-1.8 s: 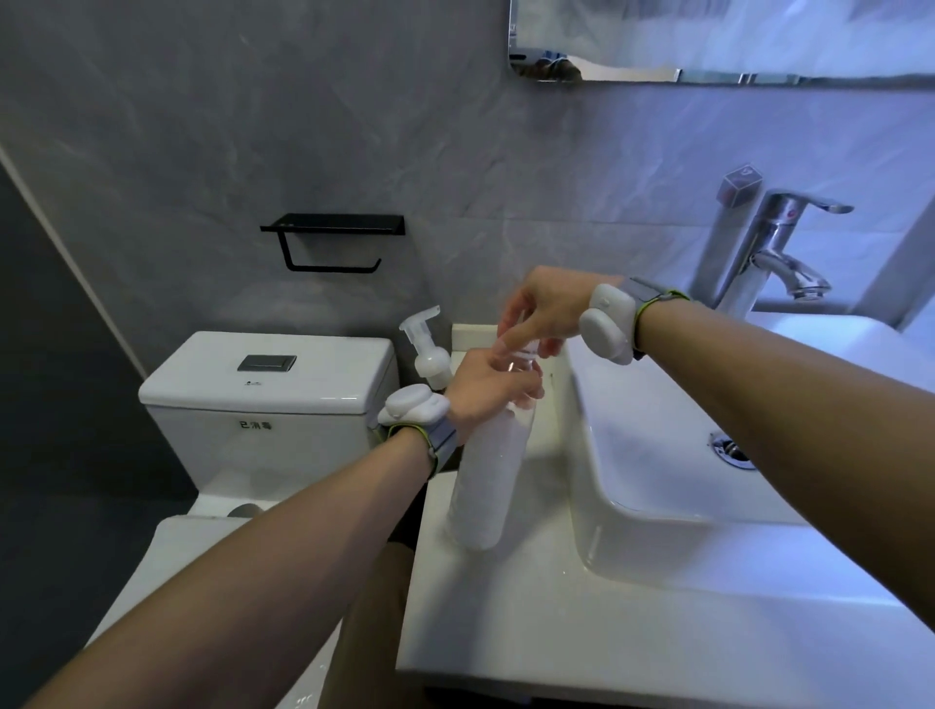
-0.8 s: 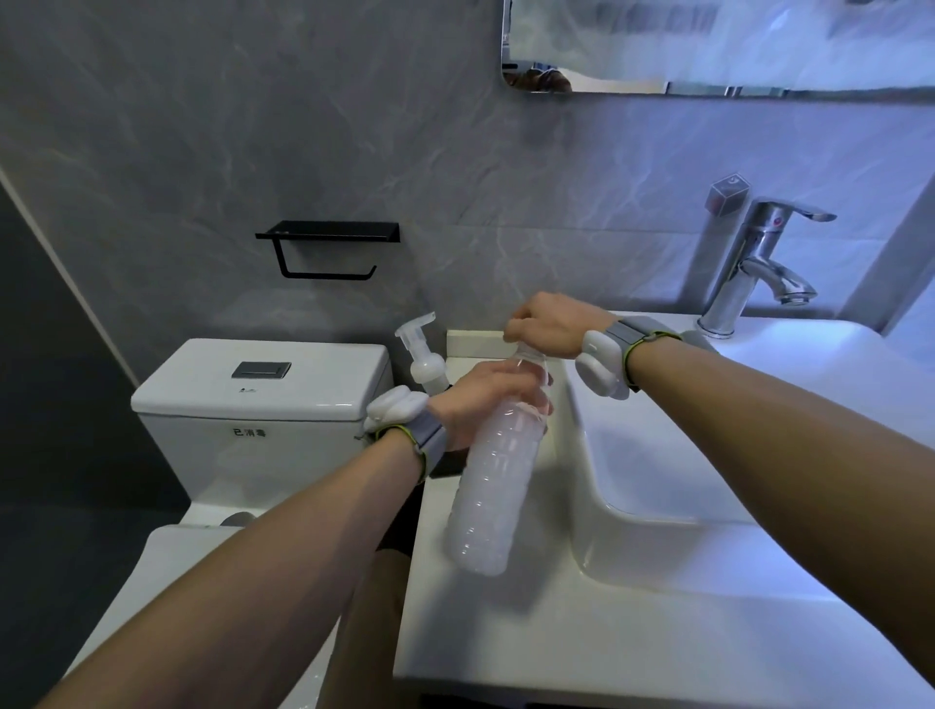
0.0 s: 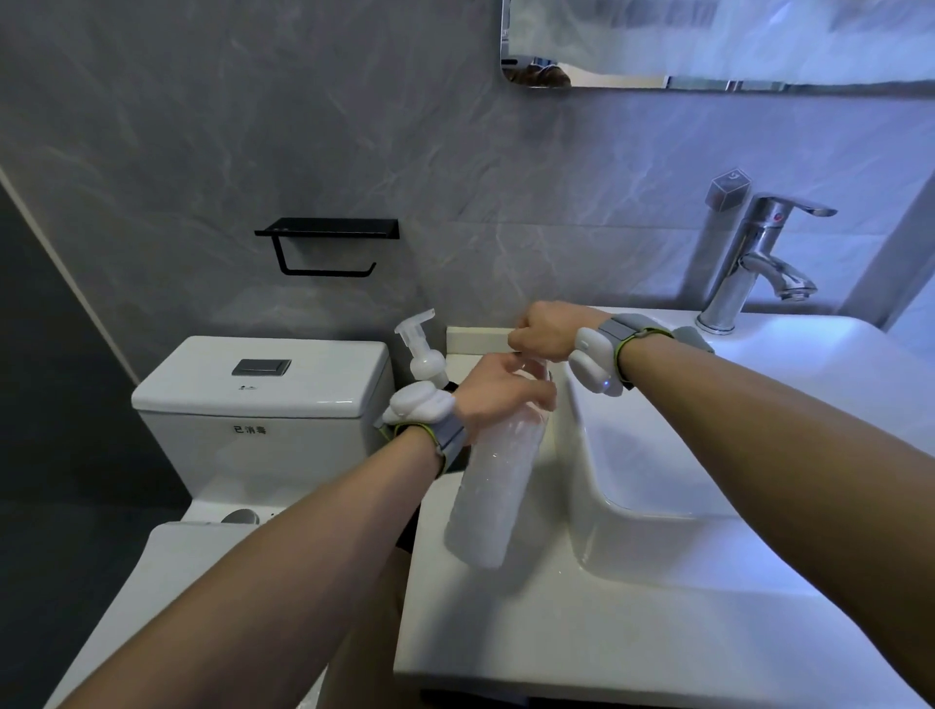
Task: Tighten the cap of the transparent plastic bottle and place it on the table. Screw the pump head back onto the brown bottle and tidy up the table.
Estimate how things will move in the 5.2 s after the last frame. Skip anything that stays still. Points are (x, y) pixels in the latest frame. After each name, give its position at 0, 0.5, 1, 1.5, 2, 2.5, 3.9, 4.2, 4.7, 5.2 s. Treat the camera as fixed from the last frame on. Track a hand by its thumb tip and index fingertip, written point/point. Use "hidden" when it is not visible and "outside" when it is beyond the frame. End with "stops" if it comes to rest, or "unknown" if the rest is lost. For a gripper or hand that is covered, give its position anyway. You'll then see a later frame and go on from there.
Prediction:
transparent plastic bottle: (498, 468) (513, 446) (528, 366) (525, 321) (526, 308) (509, 295) stops
white bottle cap: hidden hidden (525, 294) (534, 267) stops
brown soap bottle: (453, 456) (453, 456) (453, 456) (453, 456) (453, 456) (453, 456) (445, 433) stops
white pump head: (422, 348) (422, 348) (422, 348) (422, 348) (422, 348) (422, 348) (442, 370) (444, 374) (444, 372) (443, 381)
left hand: (552, 405)/(548, 390) (568, 371)/(543, 357) (568, 354)/(531, 326) (549, 360)/(518, 335) (557, 363)/(531, 337) (508, 385)/(499, 375) (461, 410)/(447, 388) stops
right hand: (515, 340)/(532, 356) (514, 328)/(540, 350) (509, 301)/(529, 301) (516, 273)/(533, 267) (519, 274)/(535, 257) (468, 332)/(458, 302) (436, 368)/(422, 346) (437, 374)/(424, 349) (436, 372)/(418, 342) (424, 385)/(427, 352)

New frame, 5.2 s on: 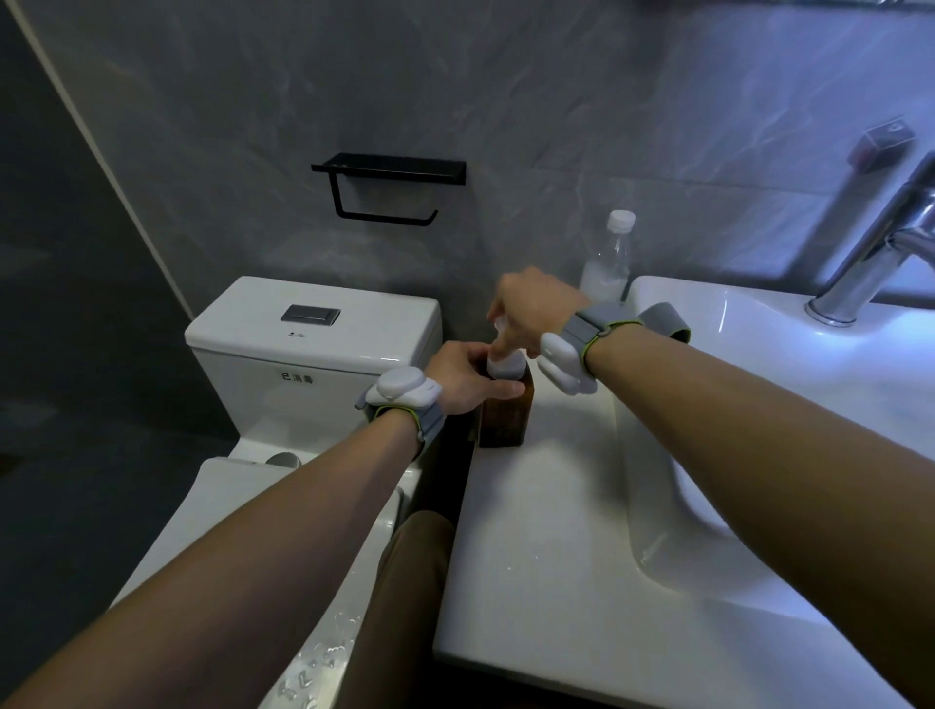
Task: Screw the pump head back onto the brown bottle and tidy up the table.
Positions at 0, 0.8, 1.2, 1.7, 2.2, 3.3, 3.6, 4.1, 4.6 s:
right hand: (485, 353)/(490, 317) (525, 308)/(511, 310) (479, 334)/(504, 325) (468, 295)/(506, 319) (526, 319)/(484, 312) (487, 342)/(516, 326) (496, 352)/(503, 324) (539, 338)/(488, 316) (485, 337)/(485, 330)

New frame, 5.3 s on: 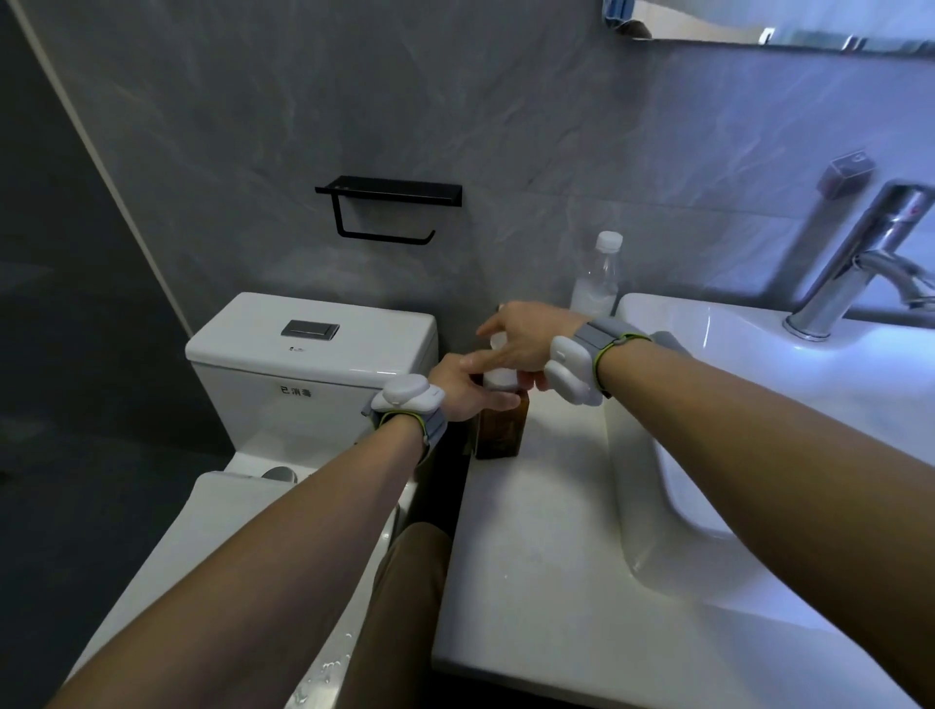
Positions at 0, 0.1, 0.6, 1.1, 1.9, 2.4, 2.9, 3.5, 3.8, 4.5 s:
brown soap bottle: (501, 424) (501, 422) (500, 423) (499, 420) (512, 376) (519, 341) (520, 325) (522, 324) (520, 322) (528, 325)
white pump head: (501, 361) (502, 358) (500, 360) (501, 362) (516, 324) (524, 295) (524, 279) (525, 279) (524, 280) hidden
left hand: (529, 403)/(507, 383) (519, 400)/(509, 387) (517, 399)/(502, 378) (502, 430)/(491, 373) (515, 379)/(511, 335) (519, 341)/(521, 313) (520, 319)/(521, 297) (519, 335)/(517, 288) (516, 337)/(513, 282) (591, 249)/(589, 230)
right hand: (468, 359)/(476, 339) (492, 380)/(481, 328) (479, 366)/(488, 332) (513, 418)/(513, 360) (522, 363)/(528, 337) (528, 340)/(529, 328) (528, 318)/(530, 302) (527, 347)/(536, 342) (528, 345)/(538, 337) (601, 249)/(611, 221)

